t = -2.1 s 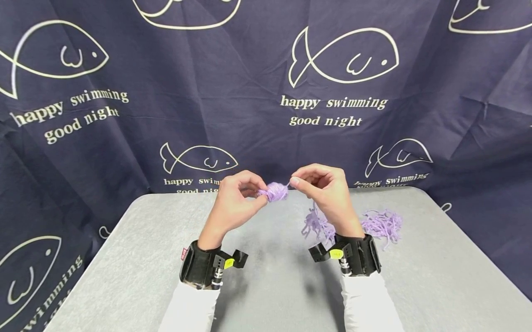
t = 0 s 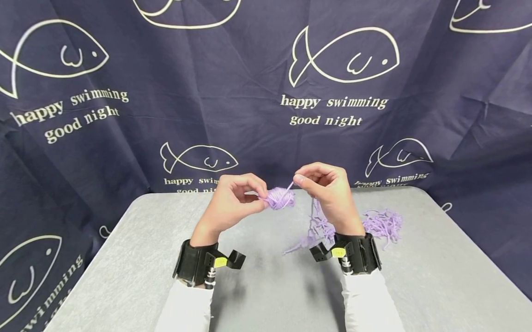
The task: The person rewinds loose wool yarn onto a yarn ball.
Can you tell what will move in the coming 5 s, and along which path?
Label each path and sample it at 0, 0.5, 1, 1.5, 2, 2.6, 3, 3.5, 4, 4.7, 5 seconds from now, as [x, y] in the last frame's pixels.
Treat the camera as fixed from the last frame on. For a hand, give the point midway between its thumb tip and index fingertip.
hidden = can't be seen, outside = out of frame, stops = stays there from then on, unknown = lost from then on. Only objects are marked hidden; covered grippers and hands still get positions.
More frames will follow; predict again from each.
purple yarn ball: [280, 198] [275, 177] [266, 165] [274, 186] [278, 199] [273, 175] [269, 165] [268, 174] [275, 199] [262, 166] [263, 160]
loose purple yarn: [317, 228] [305, 234] [306, 235] [313, 228] [318, 226] [310, 228] [308, 230] [315, 230] [319, 224] [307, 230] [309, 234]
left hand: [262, 203] [257, 185] [259, 169] [263, 186] [261, 198] [251, 183] [252, 174] [252, 179] [257, 200] [243, 177] [249, 174]
right hand: [294, 178] [280, 185] [268, 194] [282, 186] [292, 177] [273, 189] [265, 192] [277, 185] [287, 180] [267, 191] [264, 194]

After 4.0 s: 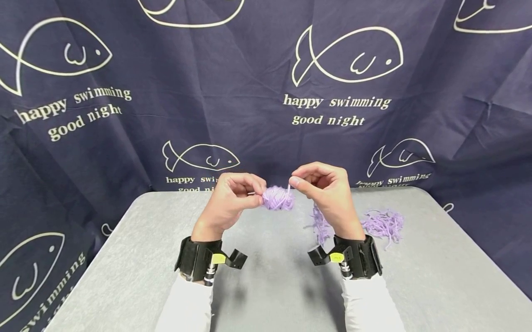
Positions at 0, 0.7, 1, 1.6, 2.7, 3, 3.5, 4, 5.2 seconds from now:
purple yarn ball: [278, 198] [265, 165] [267, 160] [278, 192] [264, 159] [262, 163] [275, 195] [276, 194] [280, 196]
loose purple yarn: [322, 224] [310, 230] [312, 234] [320, 222] [310, 232] [312, 233] [321, 221] [319, 224] [322, 220]
left hand: [260, 199] [246, 177] [252, 173] [261, 195] [250, 172] [252, 173] [259, 196] [257, 198] [261, 199]
right hand: [290, 180] [270, 191] [267, 193] [294, 180] [267, 188] [268, 188] [294, 176] [289, 178] [294, 179]

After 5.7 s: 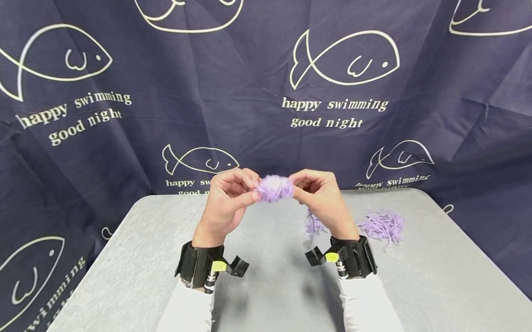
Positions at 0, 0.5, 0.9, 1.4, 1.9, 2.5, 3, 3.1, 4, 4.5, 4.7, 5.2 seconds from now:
purple yarn ball: [274, 188] [260, 172] [269, 195] [277, 210] [260, 173] [264, 176] [271, 195] [272, 197] [241, 167] [164, 155] [160, 157] [222, 164]
loose purple yarn: [315, 224] [309, 230] [315, 229] [316, 226] [311, 230] [311, 230] [313, 221] [313, 222] [312, 226] [341, 223] [343, 225] [335, 223]
left hand: [255, 192] [248, 173] [257, 190] [264, 205] [241, 176] [254, 184] [264, 196] [266, 199] [233, 168] [159, 153] [159, 154] [214, 164]
right hand: [283, 187] [267, 193] [280, 188] [283, 187] [270, 193] [266, 196] [281, 188] [282, 187] [277, 196] [347, 187] [363, 200] [314, 194]

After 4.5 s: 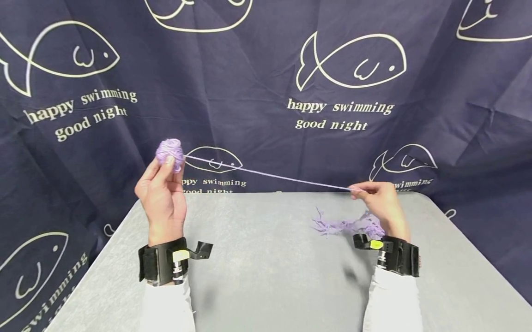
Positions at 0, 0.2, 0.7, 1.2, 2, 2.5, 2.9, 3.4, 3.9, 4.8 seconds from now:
purple yarn ball: [170, 154] [166, 156] [228, 164] [249, 168] [241, 163] [256, 185] [270, 209] [266, 188] [238, 155] [246, 188]
loose purple yarn: [345, 225] [346, 227] [339, 225] [345, 227] [344, 227] [353, 228] [321, 218] [320, 225] [316, 230] [319, 226]
left hand: [165, 151] [165, 153] [220, 164] [239, 167] [238, 161] [257, 187] [269, 212] [259, 191] [230, 161] [247, 187]
right hand: [351, 190] [367, 202] [318, 196] [273, 192] [267, 198] [280, 192] [295, 177] [290, 178] [273, 194] [284, 193]

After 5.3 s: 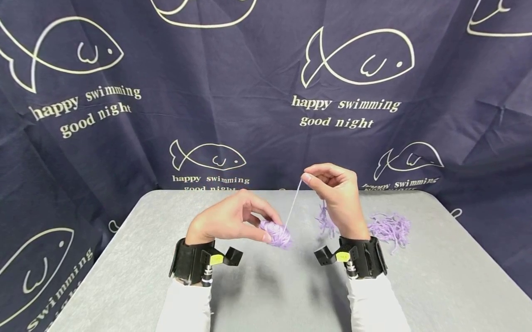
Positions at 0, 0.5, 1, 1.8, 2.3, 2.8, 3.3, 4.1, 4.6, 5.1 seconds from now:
purple yarn ball: [277, 234] [275, 188] [254, 159] [271, 192] [284, 215] [282, 186] [255, 160] [274, 183] [289, 215] [267, 169]
loose purple yarn: [327, 219] [321, 225] [352, 225] [322, 226] [324, 218] [322, 221] [352, 224] [326, 223] [327, 222] [352, 225]
left hand: [273, 236] [265, 191] [247, 165] [268, 193] [280, 217] [276, 190] [252, 162] [272, 185] [284, 217] [260, 172]
right hand: [302, 175] [288, 182] [275, 196] [289, 185] [302, 173] [294, 177] [276, 190] [297, 182] [300, 178] [277, 193]

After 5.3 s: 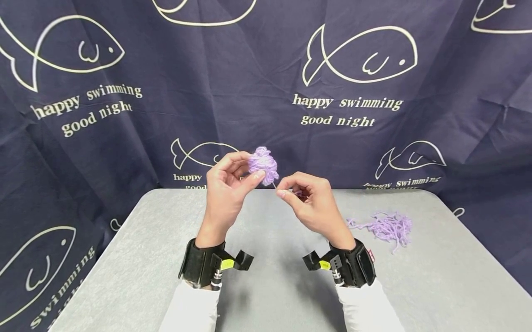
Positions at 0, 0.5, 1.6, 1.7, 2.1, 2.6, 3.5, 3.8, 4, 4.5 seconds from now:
purple yarn ball: [263, 165] [272, 185] [264, 163] [263, 162] [271, 173] [278, 203] [270, 170] [260, 162] [260, 163] [279, 191]
loose purple yarn: [352, 223] [321, 197] [296, 195] [292, 194] [301, 192] [323, 196] [307, 193] [297, 196] [296, 196] [321, 194]
left hand: [256, 168] [269, 187] [259, 164] [257, 163] [267, 175] [274, 205] [264, 168] [253, 161] [253, 162] [275, 192]
right hand: [276, 194] [287, 188] [271, 193] [270, 194] [279, 191] [295, 180] [282, 188] [273, 196] [273, 197] [291, 179]

